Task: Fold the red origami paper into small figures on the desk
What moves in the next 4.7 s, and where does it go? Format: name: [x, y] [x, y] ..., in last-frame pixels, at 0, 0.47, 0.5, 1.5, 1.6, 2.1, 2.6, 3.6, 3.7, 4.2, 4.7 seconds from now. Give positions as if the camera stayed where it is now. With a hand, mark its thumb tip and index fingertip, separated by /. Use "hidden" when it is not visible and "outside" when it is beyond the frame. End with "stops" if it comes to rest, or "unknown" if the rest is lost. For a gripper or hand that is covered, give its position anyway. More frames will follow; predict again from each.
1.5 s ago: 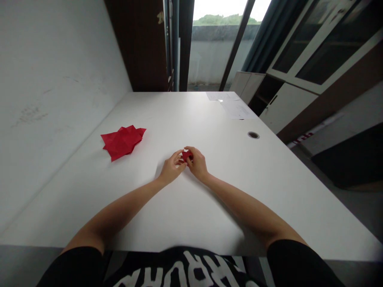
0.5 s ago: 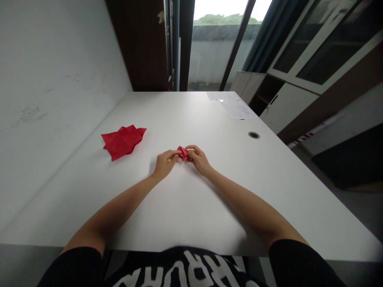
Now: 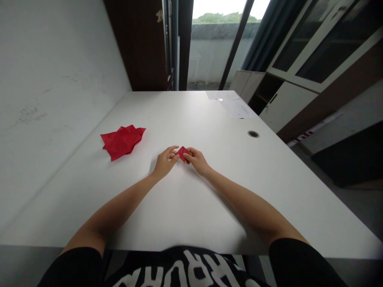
red origami paper boat: [184, 154] [182, 157] [182, 157] [180, 159] [180, 159] [180, 159] [178, 159] [177, 155] [177, 155] [177, 152] [177, 151]
left hand: [179, 156]/[180, 151] [181, 157]/[179, 164] [181, 157]/[179, 164] [179, 156]/[182, 154] [179, 156]/[182, 156] [178, 158]/[180, 158] [175, 155]/[175, 155] [173, 150]/[175, 150] [173, 150]/[175, 150] [169, 147]/[169, 149] [168, 147]/[167, 149]

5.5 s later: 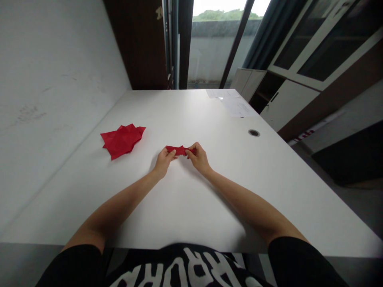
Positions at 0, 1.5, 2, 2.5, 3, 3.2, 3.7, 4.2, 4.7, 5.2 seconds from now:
left hand: [175, 149]/[174, 150] [176, 153]/[178, 149] [178, 157]/[179, 150] [179, 154]/[180, 152] [176, 155]/[176, 151] [175, 156]/[175, 151] [174, 155]/[174, 149] [175, 155]/[175, 151] [172, 155]/[172, 152] [173, 152]/[175, 151]
right hand: [186, 150]/[190, 151] [186, 151]/[184, 149] [188, 153]/[185, 150] [185, 155]/[184, 152] [184, 157]/[182, 153] [182, 157]/[181, 153] [183, 155]/[181, 152] [181, 155]/[179, 154] [182, 156]/[178, 155] [182, 154]/[181, 152]

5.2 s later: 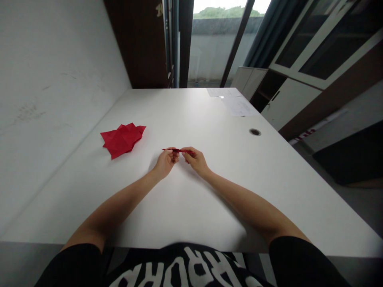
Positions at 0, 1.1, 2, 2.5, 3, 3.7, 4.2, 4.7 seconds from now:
left hand: [173, 152]/[175, 150] [177, 150]/[178, 152] [178, 151]/[175, 147] [175, 148]/[172, 147] [174, 147]/[171, 147] [171, 146]/[170, 146] [172, 146]/[168, 145] [171, 146]/[166, 144]
right hand: [183, 153]/[181, 151] [183, 151]/[186, 159] [191, 146]/[192, 147] [189, 148]/[191, 150] [186, 151]/[187, 152] [187, 150]/[188, 151] [189, 147]/[191, 149] [188, 149]/[188, 147]

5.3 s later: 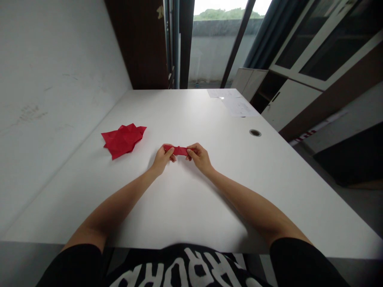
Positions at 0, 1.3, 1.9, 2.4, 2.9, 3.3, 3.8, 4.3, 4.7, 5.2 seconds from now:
left hand: [174, 148]/[172, 148] [179, 152]/[177, 164] [177, 151]/[180, 165] [180, 152]/[177, 162] [179, 152]/[182, 155] [178, 151]/[181, 156] [179, 151]/[183, 157] [177, 150]/[182, 157] [177, 150]/[177, 154] [177, 149]/[176, 153]
right hand: [188, 150]/[188, 149] [181, 156]/[183, 165] [182, 153]/[182, 163] [181, 155]/[183, 164] [189, 150]/[189, 147] [186, 152]/[185, 149] [186, 152]/[185, 149] [188, 150]/[188, 150] stops

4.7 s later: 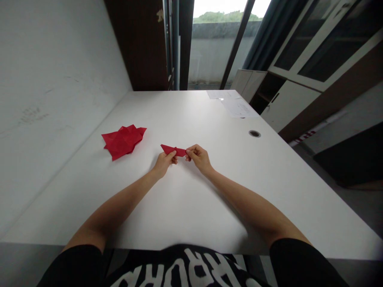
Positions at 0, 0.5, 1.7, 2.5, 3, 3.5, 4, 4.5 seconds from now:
left hand: [177, 151]/[177, 154] [177, 150]/[176, 154] [166, 145]/[172, 158] [176, 151]/[174, 159] stops

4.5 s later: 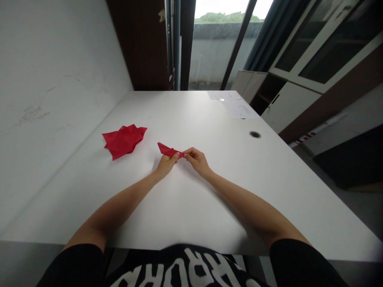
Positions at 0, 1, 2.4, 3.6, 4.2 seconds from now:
red origami paper boat: [172, 152] [177, 152] [179, 156] stops
right hand: [184, 154]/[184, 155] [181, 158]/[181, 159] [184, 154]/[186, 161] [184, 154]/[187, 163] [188, 150]/[191, 163]

